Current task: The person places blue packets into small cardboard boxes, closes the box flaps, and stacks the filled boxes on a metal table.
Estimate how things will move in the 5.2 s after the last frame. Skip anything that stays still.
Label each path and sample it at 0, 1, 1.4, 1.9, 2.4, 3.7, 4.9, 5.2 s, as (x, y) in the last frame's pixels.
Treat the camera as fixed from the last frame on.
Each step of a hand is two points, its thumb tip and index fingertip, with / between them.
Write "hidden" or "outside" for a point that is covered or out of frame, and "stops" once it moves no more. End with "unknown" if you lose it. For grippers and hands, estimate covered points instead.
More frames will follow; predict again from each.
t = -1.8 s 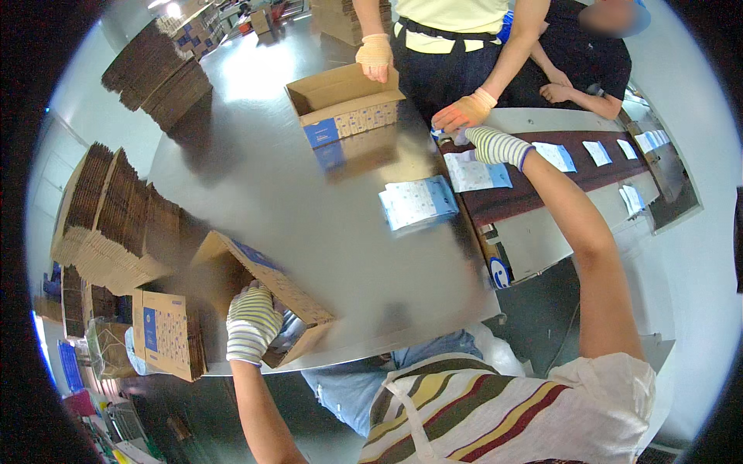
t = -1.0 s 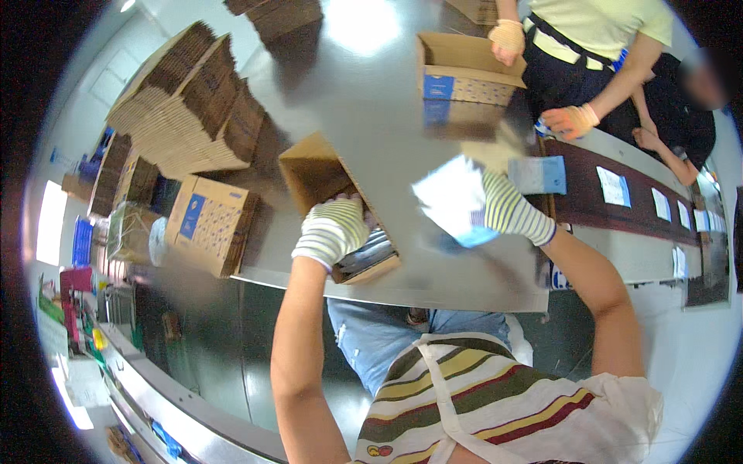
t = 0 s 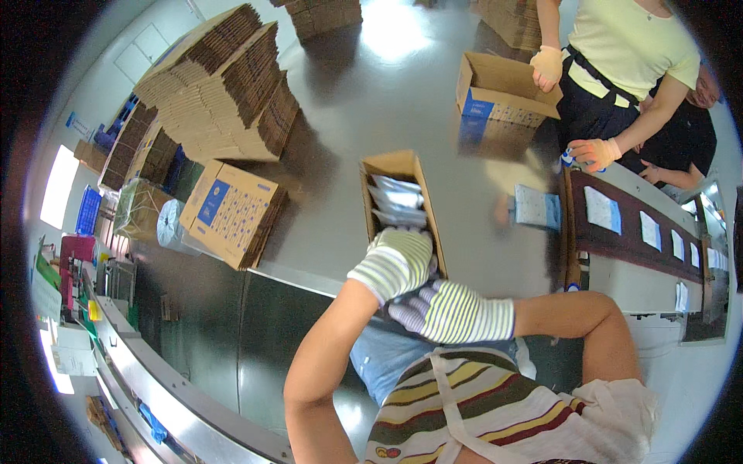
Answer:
small cardboard box with blue label: (401, 215) outside stops
small cardboard box with blue label: (228, 211) (222, 214) (235, 248) (401, 260) (406, 248) (434, 219) (424, 244) (402, 236)
left hand: (428, 250)/(417, 242) (258, 218)/(261, 195) (190, 316)/(156, 285) (274, 245)/(262, 236) (327, 254)/(302, 217) (403, 256)/(374, 219) (407, 318)/(407, 283) (389, 305)/(379, 272)
right hand: (412, 320)/(396, 302) (405, 263)/(405, 237) (413, 237)/(420, 205) (476, 230)/(455, 221) (452, 233)/(465, 227) (448, 244)/(479, 190) (406, 232)/(419, 187) (391, 230)/(395, 180)

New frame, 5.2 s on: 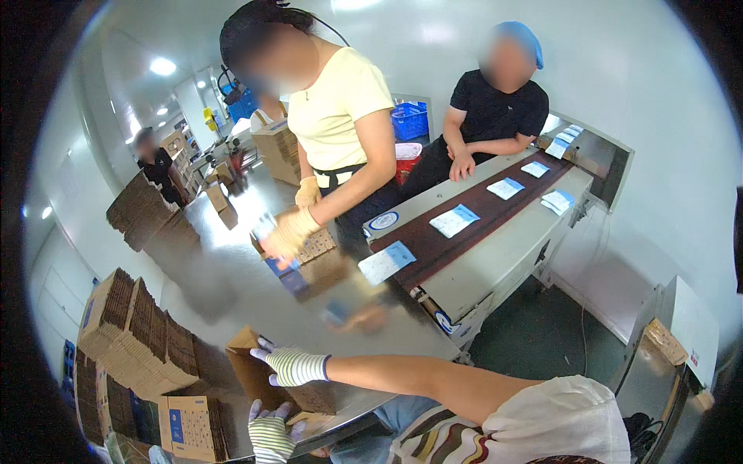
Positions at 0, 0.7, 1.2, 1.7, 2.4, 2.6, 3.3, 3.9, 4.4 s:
small cardboard box with blue label: (273, 377) (256, 375) (246, 379) (250, 373) (250, 375) (253, 374) (257, 370) (254, 374) (258, 377)
left hand: (306, 424)/(285, 407) (284, 405)/(274, 393) (294, 402)/(279, 396) (303, 404)/(293, 396) (315, 400)/(308, 392) (310, 405)/(302, 395) (294, 392)/(280, 394) (289, 390)/(276, 406) (285, 395)/(274, 407)
right hand: (273, 378)/(256, 348) (273, 417)/(266, 402) (261, 407)/(268, 399) (265, 390)/(263, 387) (267, 390)/(271, 385) (276, 392)/(279, 390) (287, 388)/(279, 368) (368, 378)/(360, 356) (366, 368)/(357, 351)

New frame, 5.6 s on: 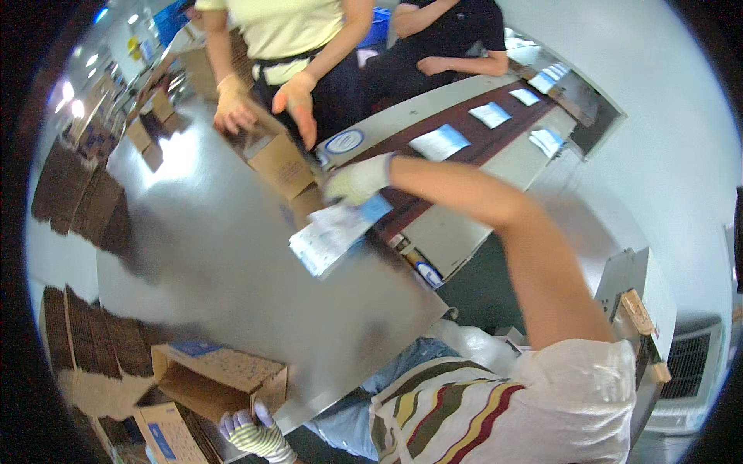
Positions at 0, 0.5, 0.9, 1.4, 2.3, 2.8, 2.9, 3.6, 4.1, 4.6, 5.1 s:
small cardboard box with blue label: (218, 380) (220, 374) (201, 380) (220, 359) (213, 378) (227, 385) (229, 380) (225, 376) (234, 371) (233, 365) (224, 385)
bunch of blue and white packets: (331, 238) (340, 305) (193, 403) (229, 402) hidden hidden hidden hidden hidden (261, 402) (259, 402)
bunch of blue and white packets: hidden hidden (325, 244) (325, 244) (325, 244) (325, 244) (325, 244) (310, 309) (201, 387) (232, 377) (247, 389)
left hand: (256, 398)/(252, 418) (259, 395)/(248, 409) (288, 396)/(277, 412) (256, 418)/(239, 413) (269, 386)/(262, 386) (270, 381)/(261, 390) (271, 379)/(261, 388) (274, 370)/(266, 380) (275, 364)/(267, 362) (196, 342)/(194, 339) (242, 370)/(234, 369)
right hand: (345, 205)/(335, 204) (358, 301)/(331, 277) (248, 401)/(196, 365) (274, 378)/(234, 354) (284, 404)/(266, 397) (406, 161)/(387, 150) (396, 172)/(383, 159) (314, 320)/(284, 283) (222, 385)/(181, 352) (251, 376)/(201, 347) (283, 413)/(279, 407)

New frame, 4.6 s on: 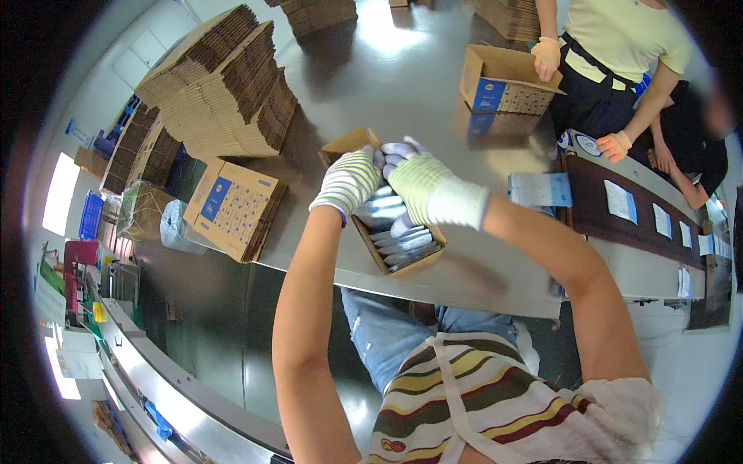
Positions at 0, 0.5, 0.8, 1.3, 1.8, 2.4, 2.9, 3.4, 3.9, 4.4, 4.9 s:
small cardboard box with blue label: (381, 203) (352, 213) (346, 210) (349, 219) (351, 215) (365, 209) (398, 226) (384, 201) (387, 72) (379, 2) (379, 2)
small cardboard box with blue label: (230, 206) (230, 206) (230, 206) (230, 206) (230, 206) (230, 206) (230, 206) (230, 206) (230, 206) (229, 207) (223, 223)
bunch of blue and white packets: (404, 246) (384, 249) (373, 244) (378, 257) (389, 257) (404, 254) (412, 255) hidden hidden hidden hidden
bunch of blue and white packets: (381, 209) (373, 230) (373, 229) (380, 241) (386, 241) (395, 242) (408, 242) hidden hidden hidden hidden
bunch of blue and white packets: (536, 191) (536, 191) (536, 191) (536, 191) (534, 198) (496, 230) (323, 180) (361, 186) (385, 45) hidden hidden
left hand: (375, 159)/(370, 156) (382, 214)/(369, 208) (381, 213)/(373, 208) (383, 222)/(372, 211) (393, 218)/(378, 206) (404, 218)/(386, 203) (416, 220)/(400, 206) (413, 228)/(404, 218) (337, 213)/(335, 186) (279, 211)/(273, 176) (259, 235)/(258, 214)
right hand: (403, 222)/(384, 165) (397, 273)/(397, 265) (396, 290)/(385, 273) (611, 189)/(605, 175) (535, 205)/(524, 179) (497, 239)/(489, 224) (347, 195)/(345, 149) (420, 297)/(396, 259) (385, 102)/(379, 61) (409, 237)/(413, 208) (408, 241)/(411, 214)

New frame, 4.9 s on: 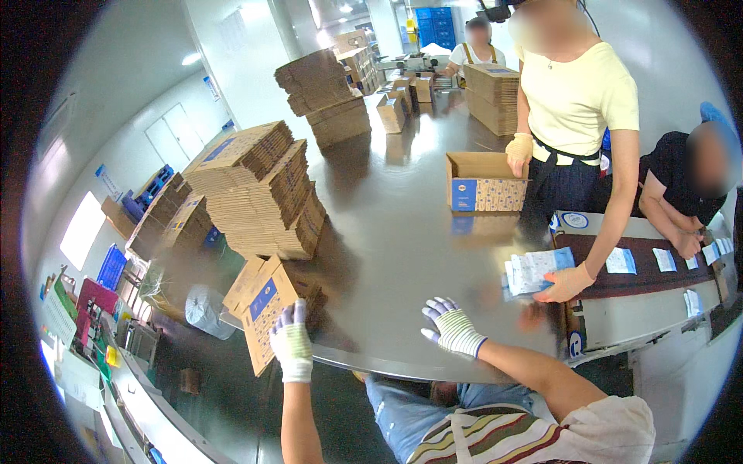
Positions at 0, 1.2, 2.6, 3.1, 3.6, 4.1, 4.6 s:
small cardboard box with blue label: (267, 309) (392, 322) (390, 296) (352, 287) (392, 316) (408, 318) (396, 294)
left hand: (299, 322)/(299, 305) (328, 323)/(297, 315) (418, 311)/(401, 286) (368, 307)/(349, 296) (412, 361)/(412, 344) (373, 378)/(359, 341) (417, 352)/(395, 354)
right hand: (425, 331)/(427, 308) (446, 286)/(437, 279) (424, 275)/(413, 277) (424, 284)/(425, 256) (375, 346)/(367, 319) (405, 364)/(405, 346) (403, 298)/(394, 290)

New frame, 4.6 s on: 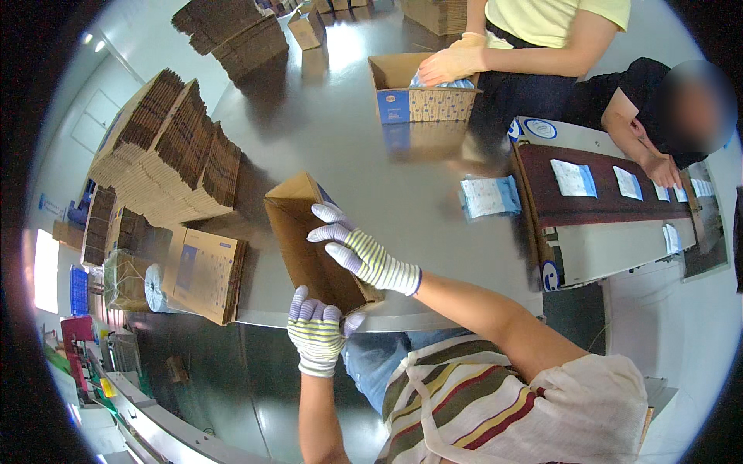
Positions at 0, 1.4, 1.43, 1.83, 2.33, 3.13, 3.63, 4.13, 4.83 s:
bunch of blue and white packets: hidden hidden hidden hidden (492, 194) (492, 194) (492, 194) (492, 194) (472, 223)
left hand: (361, 312)/(335, 319) (335, 306)/(336, 312) (335, 306)/(336, 312) (337, 305)/(337, 312) (336, 303)/(335, 310) (329, 303)/(328, 312) (321, 305)/(321, 309) (315, 309)/(312, 311) (325, 294)/(326, 305)
right hand: (329, 249)/(316, 241) (322, 246)/(309, 243) (322, 246)/(309, 243) (324, 244)/(311, 242) (323, 244)/(310, 241) (429, 284)/(424, 266) (595, 163)/(596, 160) (594, 186)/(591, 170) (477, 235)/(458, 192)

